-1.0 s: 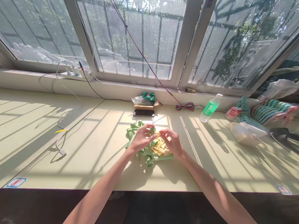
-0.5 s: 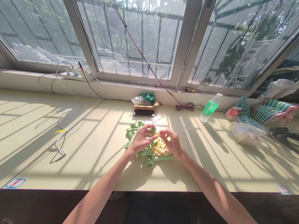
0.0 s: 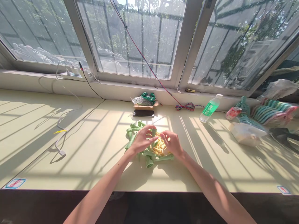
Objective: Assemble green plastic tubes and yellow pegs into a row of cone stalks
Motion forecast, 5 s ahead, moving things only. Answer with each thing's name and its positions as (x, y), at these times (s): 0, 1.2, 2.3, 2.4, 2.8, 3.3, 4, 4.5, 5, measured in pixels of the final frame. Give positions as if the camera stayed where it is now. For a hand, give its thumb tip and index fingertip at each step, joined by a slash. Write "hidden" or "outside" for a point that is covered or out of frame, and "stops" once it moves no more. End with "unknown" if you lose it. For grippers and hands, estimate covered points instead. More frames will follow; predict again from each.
right hand: (161, 133)/(160, 138) (161, 133)/(163, 142) (162, 133)/(163, 142) (161, 134)/(160, 137) (161, 134)/(162, 141) (162, 133)/(164, 143) (161, 134)/(164, 141) (161, 134)/(160, 137) (161, 135)/(160, 136)

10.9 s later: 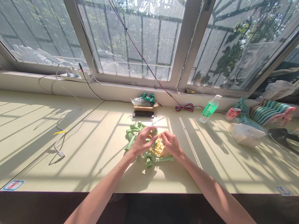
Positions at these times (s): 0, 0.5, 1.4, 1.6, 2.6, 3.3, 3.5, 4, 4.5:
green plastic cone: (155, 133) (156, 134) (173, 128) stops
green plastic cone: hidden (153, 143) (153, 143) (153, 143) (153, 143) (153, 143) (152, 142) (155, 134) (154, 131)
left hand: (158, 136)/(159, 130) (154, 130)/(155, 127) (155, 133)/(155, 132) (154, 132)/(154, 132) (150, 130)/(151, 130) (152, 132)/(152, 133) (152, 132)/(153, 134) (152, 129)/(151, 133) (156, 130)/(155, 133)
right hand: (161, 134)/(161, 139) (162, 134)/(161, 133) (175, 124)/(175, 126) (176, 124)/(176, 127) (177, 123)/(180, 119) (153, 145)/(152, 141) (153, 144)/(152, 141) (159, 138)/(157, 135) (159, 137)/(158, 133)

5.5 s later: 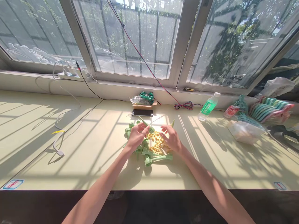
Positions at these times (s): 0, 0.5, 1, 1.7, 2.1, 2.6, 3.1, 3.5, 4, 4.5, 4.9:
small yellow peg: hidden hidden hidden (158, 136) (161, 129) (157, 131) stops
left hand: (152, 126)/(151, 128) (153, 128)/(153, 128) (154, 129)/(154, 129) (155, 130)/(154, 129) (154, 129)/(153, 129) (154, 130)/(154, 130) (157, 131)/(155, 132) (157, 132)/(155, 133) stops
right hand: (161, 132)/(160, 129) (160, 135)/(158, 134) (161, 135)/(158, 134) (159, 135)/(157, 135) (162, 130)/(160, 130) (162, 132)/(159, 131) (161, 133)/(158, 133) (161, 133)/(158, 133) (161, 132)/(159, 133) (161, 131)/(161, 137) (160, 132)/(161, 139)

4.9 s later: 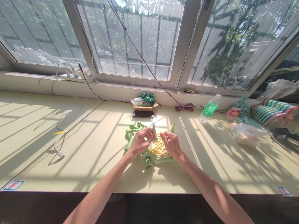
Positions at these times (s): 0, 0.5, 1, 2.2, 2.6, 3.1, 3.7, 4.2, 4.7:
green plastic cone: (154, 131) (154, 130) (156, 132) (158, 130) (156, 136) (157, 132) (157, 137) (157, 135) (156, 134)
left hand: (156, 135)/(155, 135) (156, 135)/(156, 133) (157, 135)/(157, 133) (157, 134)/(156, 129) (154, 130)/(148, 142) (158, 138)/(158, 135) (156, 132)/(154, 139) (158, 138)/(156, 132) (153, 129)/(151, 140)
right hand: (161, 133)/(162, 140) (160, 135)/(158, 138) (162, 133)/(161, 138) (164, 133)/(162, 138) (162, 134)/(159, 135) (162, 134)/(164, 142) (163, 134)/(160, 135) (162, 135)/(162, 142) (164, 134)/(160, 136)

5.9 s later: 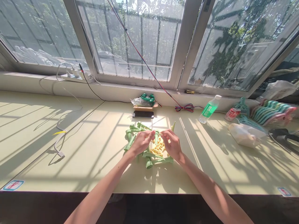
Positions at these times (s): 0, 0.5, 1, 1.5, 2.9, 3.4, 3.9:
left hand: (155, 131)/(153, 141) (158, 135)/(154, 140) (158, 137)/(156, 132) (154, 130)/(152, 143) (158, 133)/(152, 143) (159, 137)/(156, 137) (157, 136)/(157, 134)
right hand: (163, 135)/(160, 136) (163, 135)/(161, 138) (162, 134)/(162, 141) (162, 136)/(160, 140) (162, 136)/(162, 141) stops

